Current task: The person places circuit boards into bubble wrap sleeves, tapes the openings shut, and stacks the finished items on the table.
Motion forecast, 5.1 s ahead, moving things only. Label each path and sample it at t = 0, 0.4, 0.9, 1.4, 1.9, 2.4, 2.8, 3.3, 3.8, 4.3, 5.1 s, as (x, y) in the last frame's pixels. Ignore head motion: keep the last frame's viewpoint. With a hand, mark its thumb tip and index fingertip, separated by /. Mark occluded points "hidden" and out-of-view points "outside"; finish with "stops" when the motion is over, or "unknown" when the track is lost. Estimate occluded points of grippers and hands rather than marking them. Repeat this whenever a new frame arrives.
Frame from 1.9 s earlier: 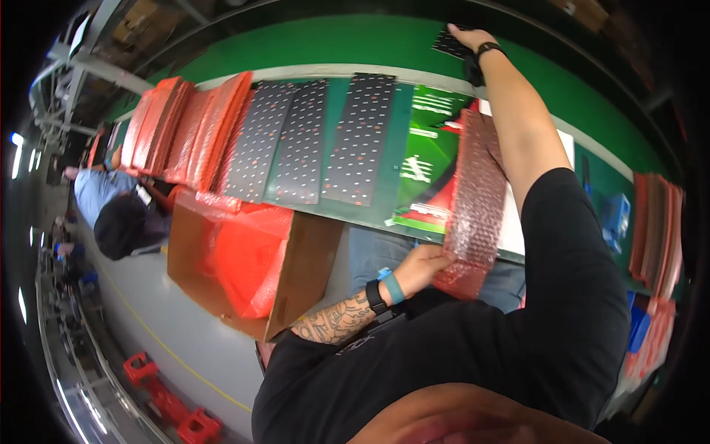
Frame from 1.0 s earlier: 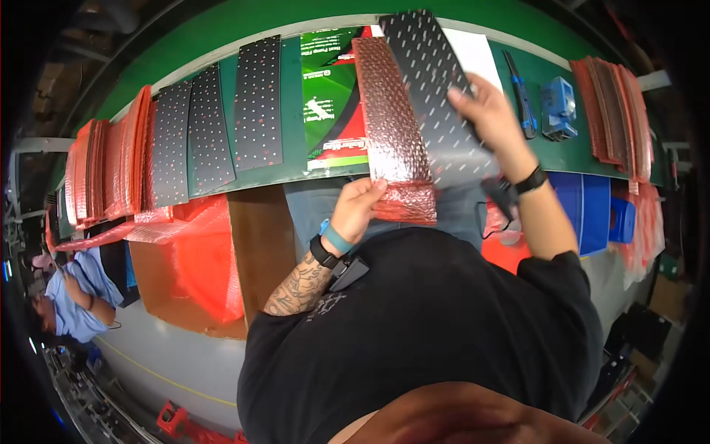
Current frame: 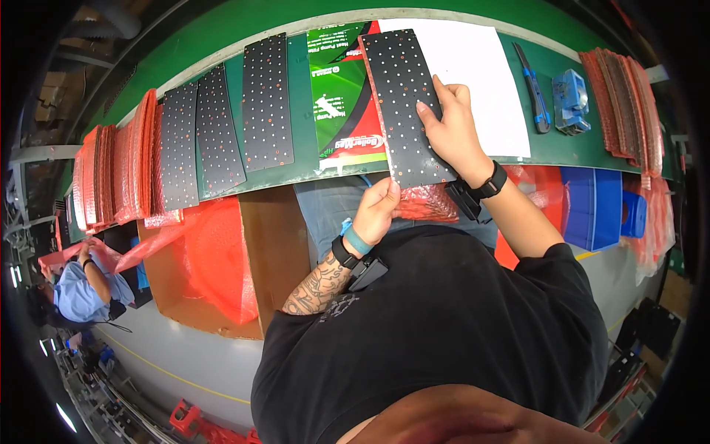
black dotted circuit board: (406, 103) (401, 105) (409, 99) (488, 112) (498, 118) (514, 121) hidden hidden hidden hidden hidden
red bubble-wrapped bundle of boards: (383, 117) (378, 118) (410, 111) (490, 116) (501, 124) (514, 121) (527, 91) (406, 42) (411, 113) (399, 107) (393, 82)
black dotted circuit board: (266, 101) (266, 101) (266, 101) (266, 101) (266, 101) (266, 101) (266, 101) (266, 101) (266, 101) (266, 101) (249, 100)
left hand: (395, 180)/(412, 182) (395, 186)/(409, 185) (408, 186)/(420, 181) (380, 172)/(376, 156) (380, 163)/(378, 150) (385, 157)/(382, 143) (407, 115)/(400, 99) (431, 80)/(438, 68) (403, 157)/(429, 147) (385, 166)/(405, 169) (404, 164)/(411, 155)
right hand: (421, 106)/(434, 77) (421, 96)/(426, 68) (395, 58)/(385, 44) (614, 78)/(611, 32) (644, 118)/(652, 94) unknown

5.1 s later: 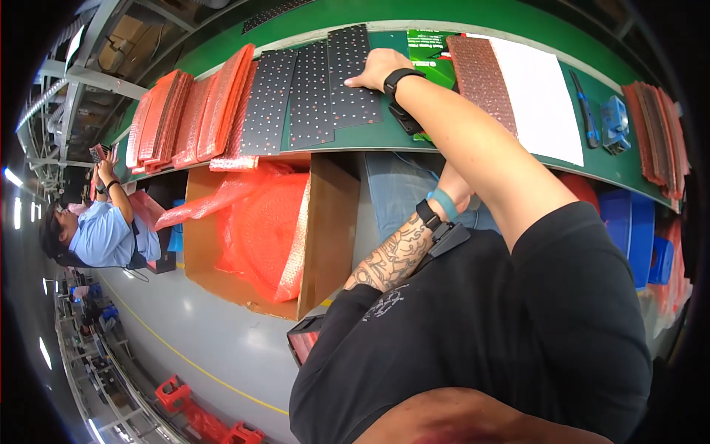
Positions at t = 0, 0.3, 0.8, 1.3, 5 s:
red bubble-wrapped bundle of boards: (483, 84) (488, 85) (466, 105) (455, 103) hidden
black dotted circuit board: (353, 75) (372, 64) (501, 99) (491, 98) hidden
left hand: (485, 155)/(490, 151) (490, 157)/(495, 152) (470, 155)/(483, 165) (462, 153)/(479, 160) unknown
right hand: (351, 82)/(375, 75) (366, 62)/(380, 57) (508, 105)/(517, 85) (494, 110)/(507, 88) unknown

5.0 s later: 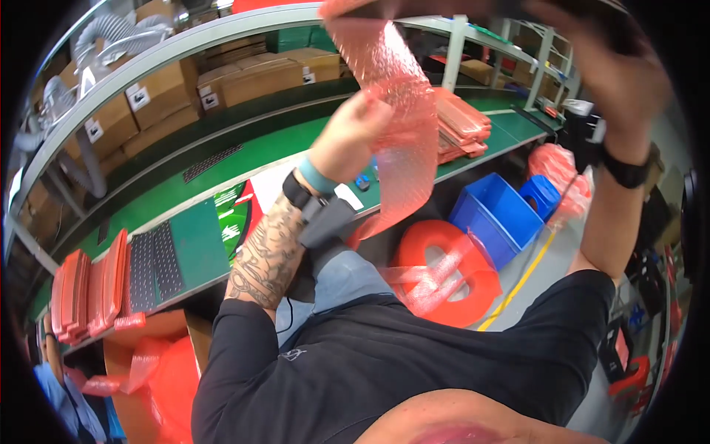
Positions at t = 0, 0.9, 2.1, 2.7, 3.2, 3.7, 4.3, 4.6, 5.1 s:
red bubble-wrapped bundle of boards: (477, 11) (276, 209) (262, 207) (263, 201) stops
black dotted circuit board: (213, 162) (213, 162) (213, 162) (213, 162) (270, 146) (232, 146) (119, 260) (184, 249) (206, 246)
left hand: (389, 102)/(410, 86) (289, 234)/(296, 223) (277, 250)/(282, 253) (231, 164)/(225, 157) (259, 165)/(244, 156) (227, 161)/(215, 153) (127, 297)/(114, 302) (200, 278)/(169, 279) (195, 275)/(176, 274)
right hand: (550, 18)/outside (283, 224)/(273, 212) (284, 239)/(273, 224) (293, 227)/(276, 197) (383, 204)/(370, 196) (356, 185)/(348, 179) (322, 196)/(313, 191) (299, 204)/(291, 199) (300, 210)/(291, 206)

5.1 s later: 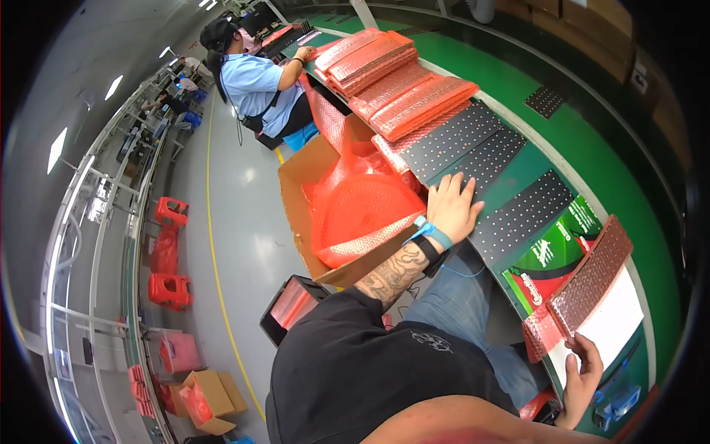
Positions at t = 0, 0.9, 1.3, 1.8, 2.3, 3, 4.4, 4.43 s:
black dotted circuit board: (485, 163) (487, 181) stops
black dotted circuit board: (449, 141) (471, 145) (468, 141) (463, 137) (454, 140) stops
blue utility knife: (616, 375) (616, 375) (616, 375) (616, 375) (616, 375) (634, 355) (600, 372) (599, 364)
left hand: (483, 215)/(474, 188) (442, 172)/(434, 138) (442, 172)/(431, 139) (444, 169)/(427, 138) (479, 233)/(481, 214) (532, 320)/(549, 305) (523, 327)/(546, 309) (523, 325)/(546, 308)
right hand: (570, 354)/(578, 334) (564, 358)/(573, 339) (566, 357)/(575, 339) (565, 361)/(575, 343) (599, 384)/(603, 379) (622, 363)/(629, 367) (598, 380)/(601, 383) (595, 374)/(599, 376)

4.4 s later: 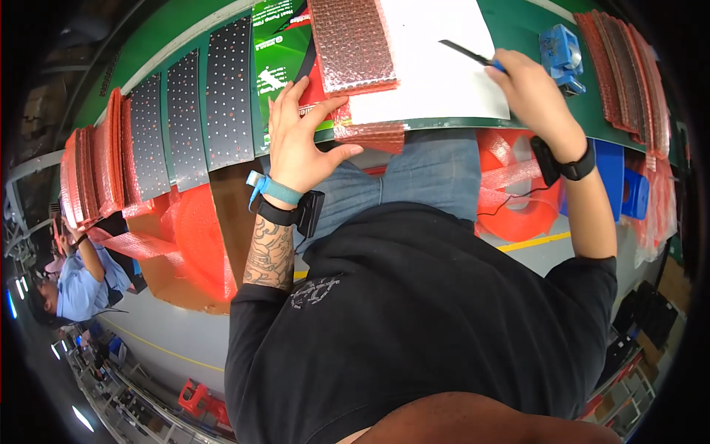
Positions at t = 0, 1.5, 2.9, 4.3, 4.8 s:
red bubble-wrapped bundle of boards: (353, 39) (353, 39) (345, 43) (364, 14) (349, 40)
black dotted circuit board: (166, 2) (166, 2) outside (121, 149) hidden
blue utility knife: (479, 59) (377, 19) hidden hidden (522, 44)
left hand: (354, 139)/(344, 103) (323, 171)/(315, 158) (358, 153)/(366, 126) (389, 106)/(386, 80) (349, 110)/(343, 105)
right hand: (491, 71)/(499, 67) (375, 41)/(387, 2) outside (105, 161)/(109, 149) (590, 99)/(582, 95)

